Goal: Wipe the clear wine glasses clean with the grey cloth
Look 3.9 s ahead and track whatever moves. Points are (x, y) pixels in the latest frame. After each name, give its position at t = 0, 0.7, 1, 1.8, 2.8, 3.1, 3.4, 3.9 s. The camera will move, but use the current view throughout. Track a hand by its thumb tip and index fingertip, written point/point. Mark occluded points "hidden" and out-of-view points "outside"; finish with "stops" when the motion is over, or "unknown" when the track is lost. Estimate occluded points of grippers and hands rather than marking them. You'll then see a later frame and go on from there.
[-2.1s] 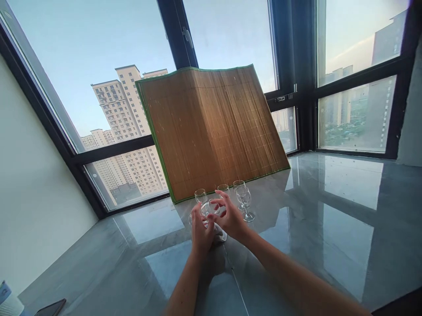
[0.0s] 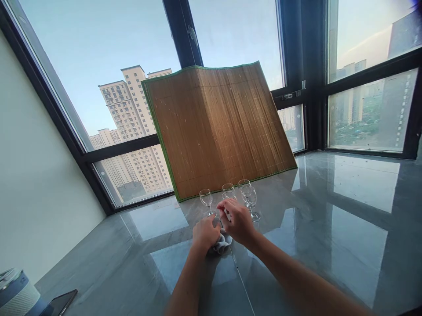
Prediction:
grey cloth: (222, 243) (222, 243) (218, 236) (212, 230) (213, 221) (216, 214) (227, 205) (226, 204)
clear wine glass: (207, 202) (206, 206) (203, 207) (192, 209) (189, 210) (187, 205) (199, 202) (212, 214)
left hand: (217, 223)/(218, 219) (214, 224)/(215, 216) (213, 222)/(214, 219) (206, 213)/(210, 216) (198, 208)/(209, 209) (198, 212)/(202, 213) (201, 215)/(197, 210) (202, 222)/(208, 222)
right hand: (223, 210)/(219, 212) (218, 222)/(216, 216) (222, 227)/(223, 223) (213, 242)/(212, 219) (215, 230)/(211, 207) (220, 218)/(218, 198) (222, 211)/(222, 193) (224, 209)/(221, 192)

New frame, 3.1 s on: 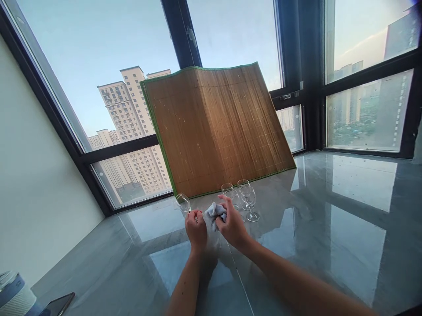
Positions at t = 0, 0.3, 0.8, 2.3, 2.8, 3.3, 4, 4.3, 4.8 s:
grey cloth: (214, 214) (218, 207) (219, 205) (213, 215) (218, 213) (218, 210) (214, 214) (215, 220) (213, 216)
clear wine glass: (185, 205) (197, 203) (209, 215) stops
left hand: (197, 213)/(201, 214) (201, 216)/(196, 210) (202, 222)/(207, 222) (202, 216)/(204, 219) (205, 216)/(209, 221) (203, 217)/(207, 221) (200, 219)/(205, 221) (206, 218)/(209, 220) (206, 217)/(209, 221)
right hand: (219, 218)/(217, 198) (222, 211)/(221, 193) (223, 210)/(220, 192) (215, 211)/(211, 199) (220, 208)/(219, 195) (225, 206)/(220, 193) (216, 222)/(211, 199) (221, 229)/(209, 201) (213, 221)/(207, 203)

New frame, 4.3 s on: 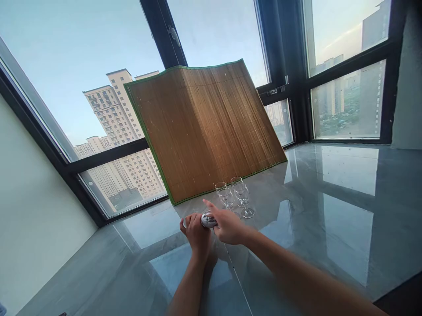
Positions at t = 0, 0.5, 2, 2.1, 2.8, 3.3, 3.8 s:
grey cloth: (209, 220) (207, 217) (210, 214) (215, 206) (206, 216) (210, 215) (255, 160)
clear wine glass: (203, 220) (202, 219) (202, 218) (191, 220) (181, 220) (187, 216) (211, 214)
left hand: (201, 219)/(205, 221) (202, 218)/(204, 221) (199, 220)/(204, 223) (194, 221)/(198, 222) (194, 214)/(198, 207) (200, 213)/(204, 214) (221, 220)/(222, 226)
right hand: (216, 229)/(203, 201) (207, 221)/(201, 203) (217, 199)/(212, 194) (222, 193)/(219, 188) (211, 218)/(204, 203) (213, 216)/(205, 202) (255, 164)/(263, 153)

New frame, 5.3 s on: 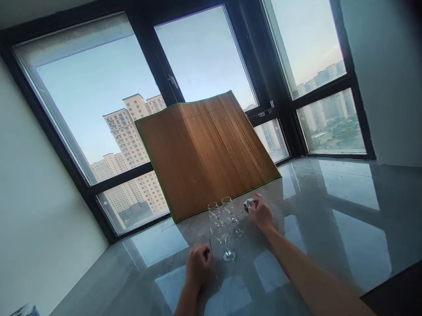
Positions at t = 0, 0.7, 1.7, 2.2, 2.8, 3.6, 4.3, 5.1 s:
clear wine glass: (218, 225) (218, 225) (218, 225) (218, 225) (218, 225) (217, 220) (200, 232) (169, 244)
clear wine glass: (224, 241) (224, 241) (224, 241) (223, 240) (219, 236) (217, 228) (199, 240) (168, 251)
clear wine glass: (214, 213) (214, 213) (214, 213) (214, 213) (214, 213) (215, 211) (199, 222) (168, 234)
left hand: (210, 253)/(209, 259) (193, 249)/(196, 259) (213, 248)/(207, 242) (230, 256)/(222, 237) (237, 250)/(229, 230) (230, 238)/(230, 224) (213, 249)/(215, 236) (182, 259)/(185, 247)
right hand: (253, 203)/(256, 195) (256, 207)/(257, 199) (253, 202)/(248, 200) (253, 202)/(248, 201) stops

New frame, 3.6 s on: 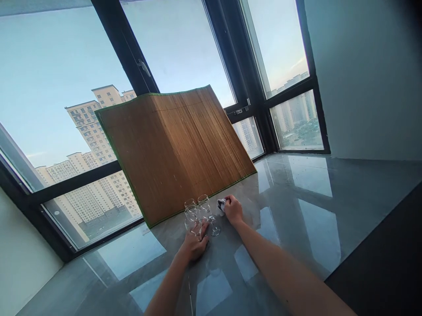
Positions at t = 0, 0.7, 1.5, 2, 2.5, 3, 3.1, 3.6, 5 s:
grey cloth: (222, 205) (223, 206) (225, 206) (241, 209) stops
clear wine glass: (194, 220) (175, 235) (139, 253) (143, 250) (145, 252) stops
clear wine glass: (194, 229) (174, 245) (137, 262) (143, 258) (147, 258) stops
clear wine glass: (191, 211) (174, 224) (137, 243) (139, 243) (141, 244) stops
pair of clear wine glasses: (208, 213) (208, 213) (208, 213) (208, 213) (209, 215) (209, 216) (209, 216) (209, 216) (201, 224)
left hand: (207, 238)/(208, 224) (189, 253)/(192, 238) (153, 269)/(159, 254) (154, 271)/(160, 254) (156, 271)/(161, 254) (156, 271)/(160, 254) (156, 271)/(161, 255) (157, 272)/(161, 255) (160, 273)/(163, 254)
right hand: (229, 200)/(224, 200) (229, 201)/(224, 200) (230, 200)/(226, 201) (223, 203)/(222, 188) (214, 222)/(209, 202) (207, 226)/(210, 204) (207, 226)/(209, 206) (207, 226)/(209, 208) (202, 236)/(199, 221)

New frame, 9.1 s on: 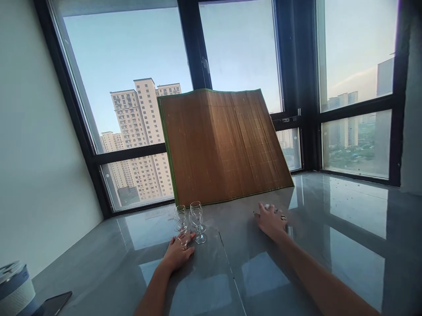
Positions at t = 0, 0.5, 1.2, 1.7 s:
grey cloth: (280, 217) (275, 220) (270, 219) (270, 222)
right hand: (260, 213)/(261, 206) (260, 218)/(254, 204) (256, 218)/(250, 202) (254, 218)/(250, 203)

